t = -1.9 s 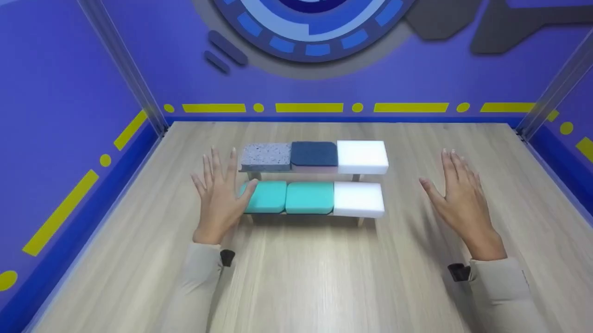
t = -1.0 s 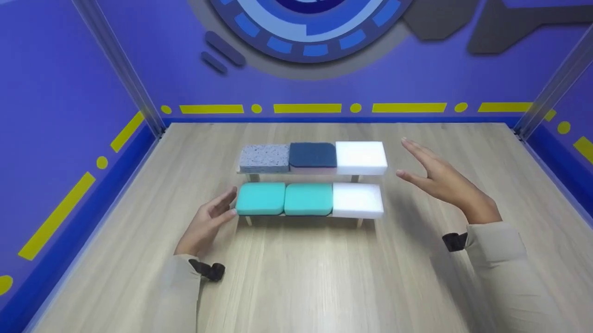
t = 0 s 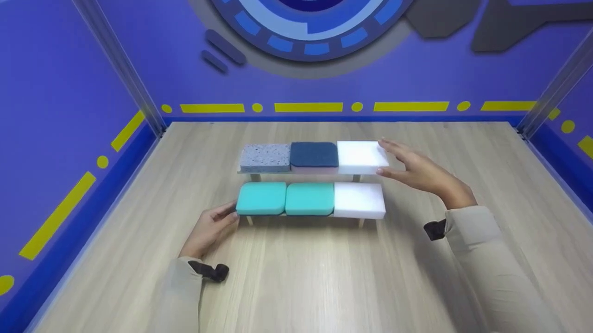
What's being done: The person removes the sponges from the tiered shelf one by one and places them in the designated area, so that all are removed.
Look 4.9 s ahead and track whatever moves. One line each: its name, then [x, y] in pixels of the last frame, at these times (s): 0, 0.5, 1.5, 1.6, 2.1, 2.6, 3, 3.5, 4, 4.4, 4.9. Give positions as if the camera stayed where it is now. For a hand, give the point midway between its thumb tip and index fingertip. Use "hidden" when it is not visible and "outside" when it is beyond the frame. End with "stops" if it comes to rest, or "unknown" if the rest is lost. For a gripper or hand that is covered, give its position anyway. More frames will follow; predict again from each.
white sponge: [363, 156] [364, 156] [381, 157] [385, 157] [399, 158] [410, 168] [407, 176] [403, 180] stops
right hand: [382, 159] [379, 160] [398, 161] [402, 162] [415, 165] [424, 174] [421, 182] [418, 184] [417, 186] [417, 187] [421, 184]

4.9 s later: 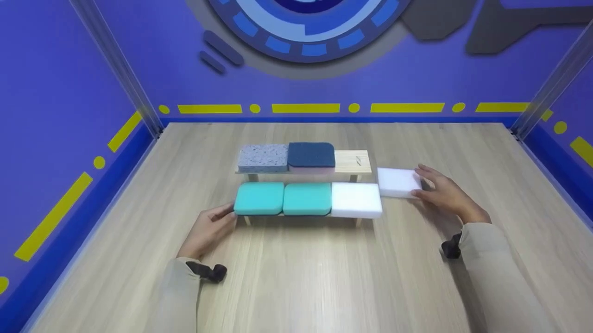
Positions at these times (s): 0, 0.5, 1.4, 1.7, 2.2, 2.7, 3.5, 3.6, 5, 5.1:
right hand: [417, 184] [420, 174] [404, 161] [395, 157] [371, 151] [346, 153] [330, 158] [330, 158] [336, 157] [339, 157]

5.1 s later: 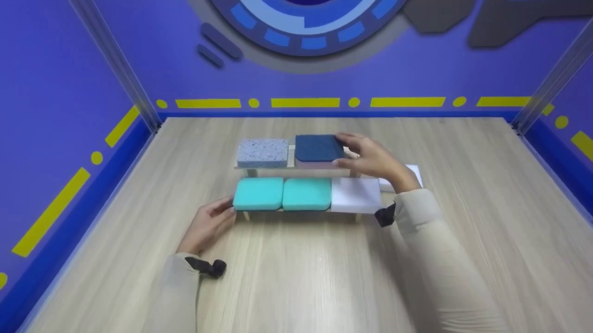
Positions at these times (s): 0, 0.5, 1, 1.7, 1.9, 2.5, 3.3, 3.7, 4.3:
navy and pink scouring sponge: [320, 151] [331, 150] [346, 150] [366, 150] [374, 149] [389, 150] [407, 155] [414, 158] [427, 161]
right hand: [338, 152] [351, 151] [365, 150] [385, 151] [392, 151] [407, 152] [425, 156] [433, 160] [445, 162]

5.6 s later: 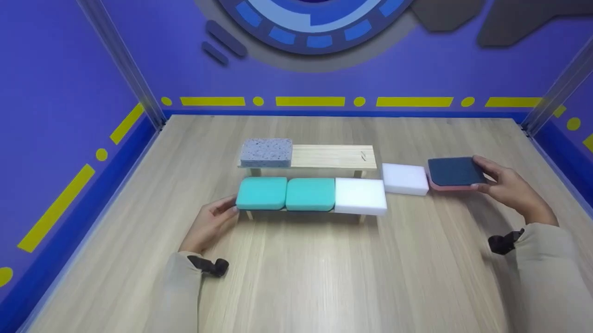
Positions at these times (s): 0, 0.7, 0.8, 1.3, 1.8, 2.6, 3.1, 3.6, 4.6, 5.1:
right hand: [472, 172] [466, 181] [466, 182] [465, 183] [465, 183] [453, 165] [431, 155] [406, 151] [343, 147] [321, 147]

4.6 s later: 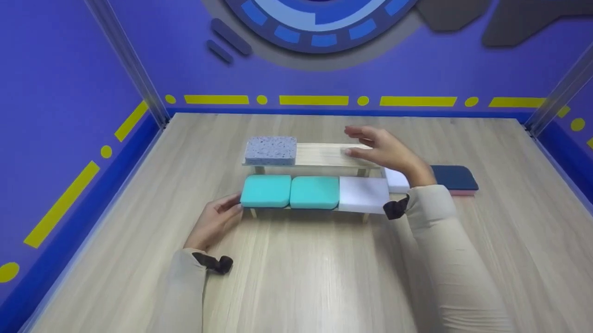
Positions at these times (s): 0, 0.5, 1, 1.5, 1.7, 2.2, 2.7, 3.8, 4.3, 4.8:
gray speckled sponge: [271, 150] [271, 150] [271, 150] [271, 150] [270, 150] [271, 151] [274, 154] [295, 152] [310, 149] [331, 148]
right hand: [347, 145] [326, 146] [303, 148] [294, 151] [292, 152] [292, 156] [295, 158] [316, 154] [333, 152] [354, 150]

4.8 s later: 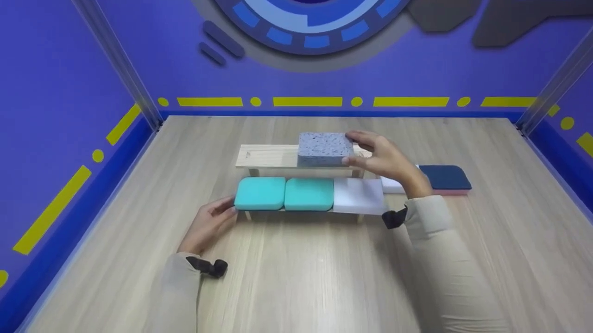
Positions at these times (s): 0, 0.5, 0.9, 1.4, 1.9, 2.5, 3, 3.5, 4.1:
gray speckled sponge: [325, 149] [349, 148] [369, 151] [384, 157] [396, 163] [406, 167] [411, 176] [410, 187] [409, 196]
right hand: [348, 151] [371, 153] [392, 158] [407, 162] [418, 169] [429, 175] [433, 184] [431, 191] [430, 201]

